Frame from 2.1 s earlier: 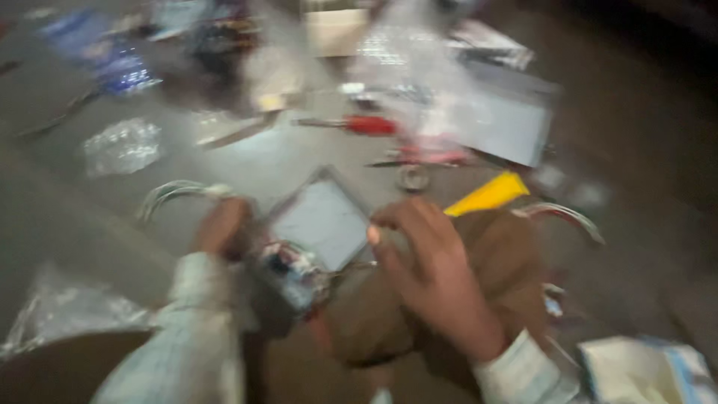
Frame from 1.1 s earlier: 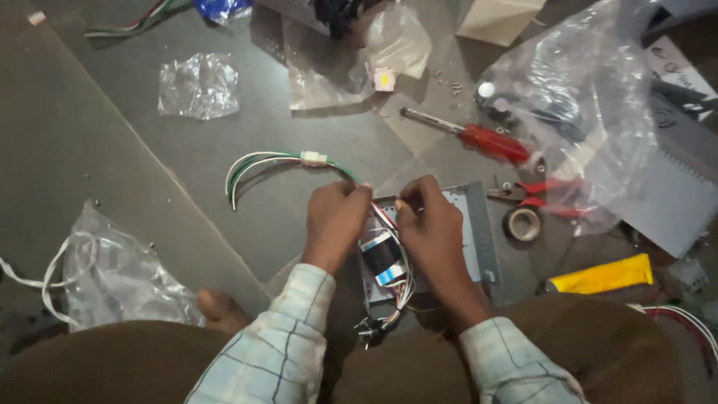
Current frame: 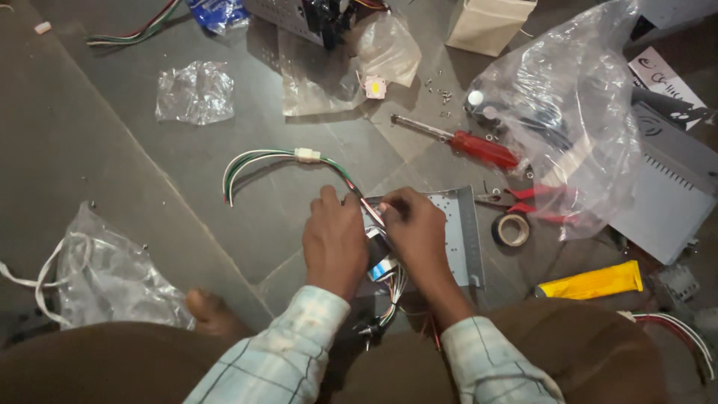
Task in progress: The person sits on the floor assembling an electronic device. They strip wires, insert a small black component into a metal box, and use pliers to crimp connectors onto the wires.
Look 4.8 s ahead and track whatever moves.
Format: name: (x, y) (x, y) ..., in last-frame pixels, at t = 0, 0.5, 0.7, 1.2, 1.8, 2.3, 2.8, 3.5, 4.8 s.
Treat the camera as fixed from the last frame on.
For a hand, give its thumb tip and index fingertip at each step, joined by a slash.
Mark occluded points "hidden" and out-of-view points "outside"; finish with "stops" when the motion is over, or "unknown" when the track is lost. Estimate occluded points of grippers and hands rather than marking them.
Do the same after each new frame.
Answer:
left hand: (351, 225)/(351, 209) (349, 215)/(347, 204) (349, 215)/(346, 204) (362, 201)/(361, 185) (350, 196)/(353, 189) (348, 195)/(352, 189) (350, 194)/(353, 188) (353, 195)/(352, 175) (352, 206)/(351, 188)
right hand: (385, 209)/(387, 202) (377, 204)/(385, 192) (373, 203)/(377, 194) (370, 206)/(366, 194) (367, 196)/(366, 186) (366, 199)/(367, 190) (366, 199)/(367, 190) (366, 197)/(369, 187) (400, 197)/(407, 203)

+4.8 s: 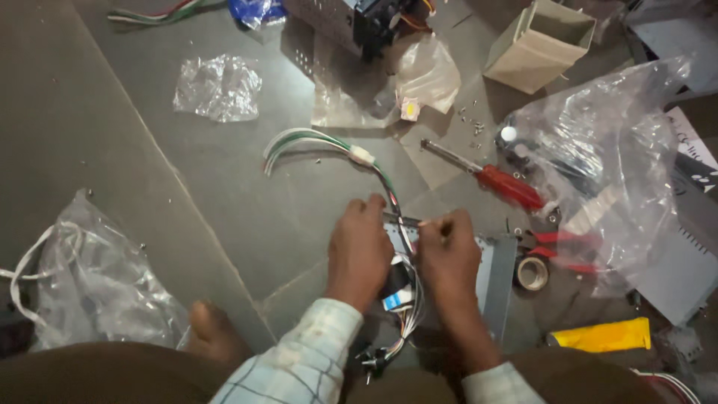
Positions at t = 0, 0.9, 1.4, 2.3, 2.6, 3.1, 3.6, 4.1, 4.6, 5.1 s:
gray perforated metal chassis: (454, 281) (451, 281) (480, 276) (424, 223) (407, 207) (400, 203) stops
wire harness with black taped module: (396, 284) (392, 285) (398, 295) (394, 123) (368, 243) (360, 249) (344, 218) (343, 213) (365, 253) (373, 245)
left hand: (376, 232)/(377, 212) (383, 234)/(390, 205) (406, 231)/(397, 203) (437, 223)/(408, 189) (352, 187)/(326, 168) (340, 244)/(327, 236) (361, 251)/(368, 235) (366, 256)/(369, 237) (344, 242)/(344, 233) (377, 310)/(362, 298)
right hand: (425, 227)/(431, 234) (409, 235)/(415, 229) (421, 225)/(423, 226) (428, 203)/(431, 190) (477, 241)/(479, 219) (460, 245)/(462, 237) (420, 196)/(416, 182) (413, 162)/(405, 148) (432, 262)/(435, 246) (408, 322)/(420, 296)

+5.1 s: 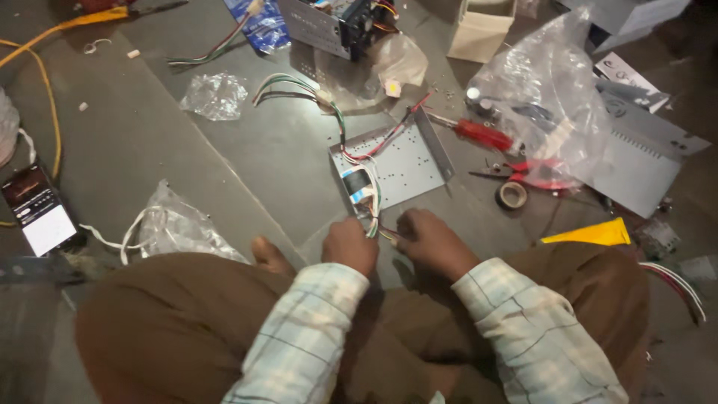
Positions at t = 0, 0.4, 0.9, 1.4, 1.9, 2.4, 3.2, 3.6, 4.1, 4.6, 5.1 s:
wire harness with black taped module: (358, 184) (364, 192) (362, 188) (359, 185) (358, 187) (355, 184) (355, 183) (357, 177) (360, 169) (354, 167) (359, 187)
left hand: (368, 237)/(357, 232) (371, 228)/(367, 235) (378, 217)/(362, 228) (365, 216)/(356, 230) (375, 225)/(359, 220) (365, 219)/(345, 208) (358, 213)/(353, 206) (356, 223)/(352, 200) (381, 193)/(364, 179) (380, 183)/(369, 176) (395, 246)/(380, 237)
right hand: (394, 244)/(402, 226) (407, 233)/(410, 225) (385, 230)/(387, 237) (409, 220)/(405, 215) (394, 240)/(395, 229) (387, 236)/(383, 233) (390, 236)/(383, 240) (543, 191)/(553, 192) (562, 118)/(566, 103) (543, 137)/(546, 116) (506, 227)/(512, 209)

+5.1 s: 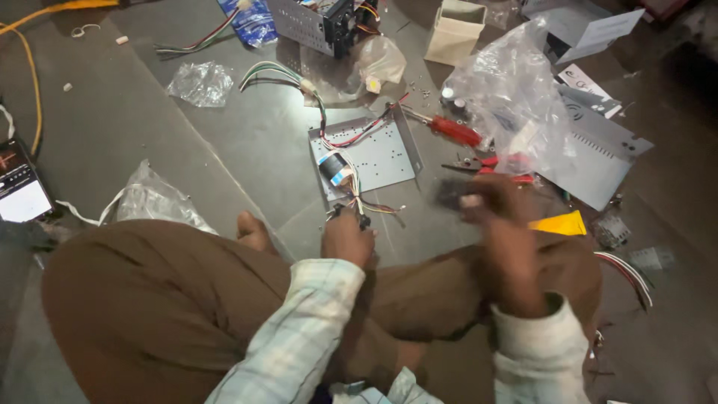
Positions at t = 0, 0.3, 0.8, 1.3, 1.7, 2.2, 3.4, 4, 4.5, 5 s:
wire harness with black taped module: (335, 168) (334, 171) (336, 161) (333, 153) (337, 155) (336, 159) stops
small black plate with holes: (458, 194) (379, 206) (363, 191) (371, 168) (377, 175) (369, 180) (376, 180) (370, 188) (370, 179) (360, 180)
left hand: (368, 228)/(354, 219) (364, 218)/(357, 205) (354, 200)/(358, 179) (356, 192)/(356, 171) (355, 187)/(357, 172) (354, 187)/(357, 171) (335, 180)/(351, 181) (334, 162)/(356, 176) stops
right hand: (471, 205)/(477, 188) (393, 202)/(387, 184) (381, 186)/(379, 167) (387, 180)/(384, 155) (402, 168)/(391, 179) (388, 182)/(385, 162) (392, 179)/(388, 161) (379, 190)/(378, 171) (383, 190)/(387, 170) (384, 189)/(376, 172)

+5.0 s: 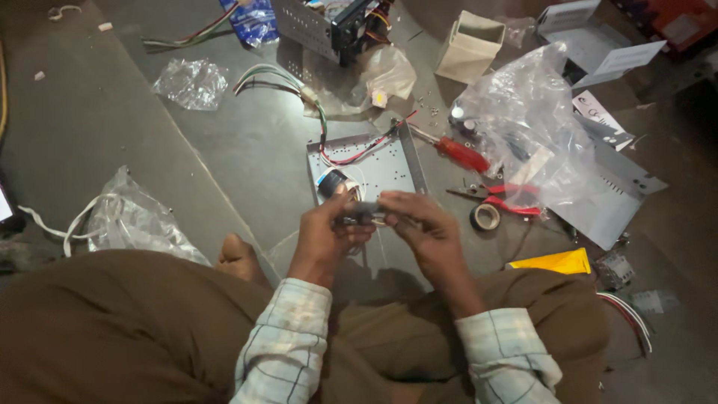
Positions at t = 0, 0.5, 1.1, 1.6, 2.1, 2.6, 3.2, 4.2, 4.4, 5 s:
wire harness with black taped module: (335, 184) (333, 186) (339, 189) (346, 186) (340, 176) (331, 169) (345, 169) (346, 172) (341, 173) (342, 176)
small black plate with holes: (366, 210) (359, 217) (357, 214) (352, 212) (342, 206) (345, 206) (347, 212) (347, 220) (346, 223) (350, 227)
large clear plastic bag of parts: (523, 126) (523, 126) (523, 126) (523, 126) (523, 126) (523, 126) (560, 110) (576, 108) (575, 104) (573, 98)
left hand: (339, 188)/(360, 197) (335, 189)/(355, 199) (356, 215)/(349, 197) (352, 211)/(343, 201) (344, 209)/(349, 194) (347, 203)/(361, 197) (361, 214)/(364, 197) (363, 220)/(367, 207) (361, 224)/(365, 209) (362, 226)/(368, 212)
right hand: (391, 223)/(384, 204) (380, 227)/(380, 204) (376, 220)/(379, 207) (372, 221)/(373, 201) (403, 193)/(404, 185) (471, 139)/(471, 128) (488, 126)/(490, 124) (510, 118)/(510, 108) (512, 109)/(512, 94) (497, 113)/(492, 103)

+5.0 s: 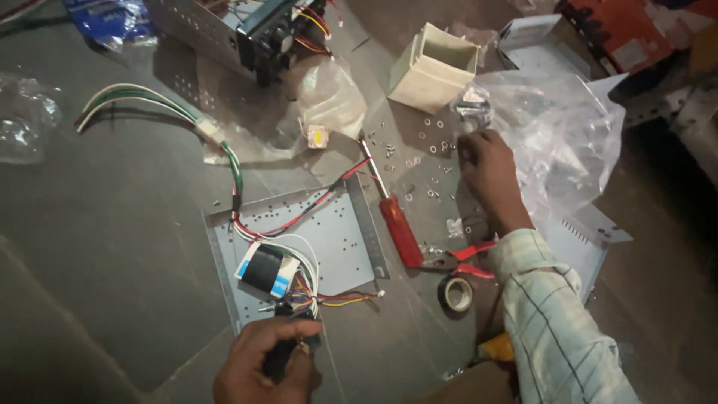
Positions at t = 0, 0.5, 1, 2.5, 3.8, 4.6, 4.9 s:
wire harness with black taped module: (267, 269) (266, 267) (263, 265) (264, 315) (274, 305) (276, 306) (279, 323)
small black plate with holes: (283, 357) (285, 354) (279, 327) (309, 351) (307, 348) (328, 359) (330, 368)
small metal nut: hidden (453, 147) (456, 148) hidden (327, 351) hidden hidden
left hand: (301, 349)/(310, 327) (304, 351)/(312, 323) (304, 323)/(303, 299) (323, 367)/(326, 316) (324, 362)/(319, 314) (336, 354)/(332, 332) (340, 371)/(321, 329)
right hand: (465, 154)/(460, 141) (456, 154)/(461, 143) (452, 154)/(458, 144) (331, 362)/(335, 344) (330, 373)/(341, 352) (340, 375)/(342, 360) (343, 391)/(353, 370)

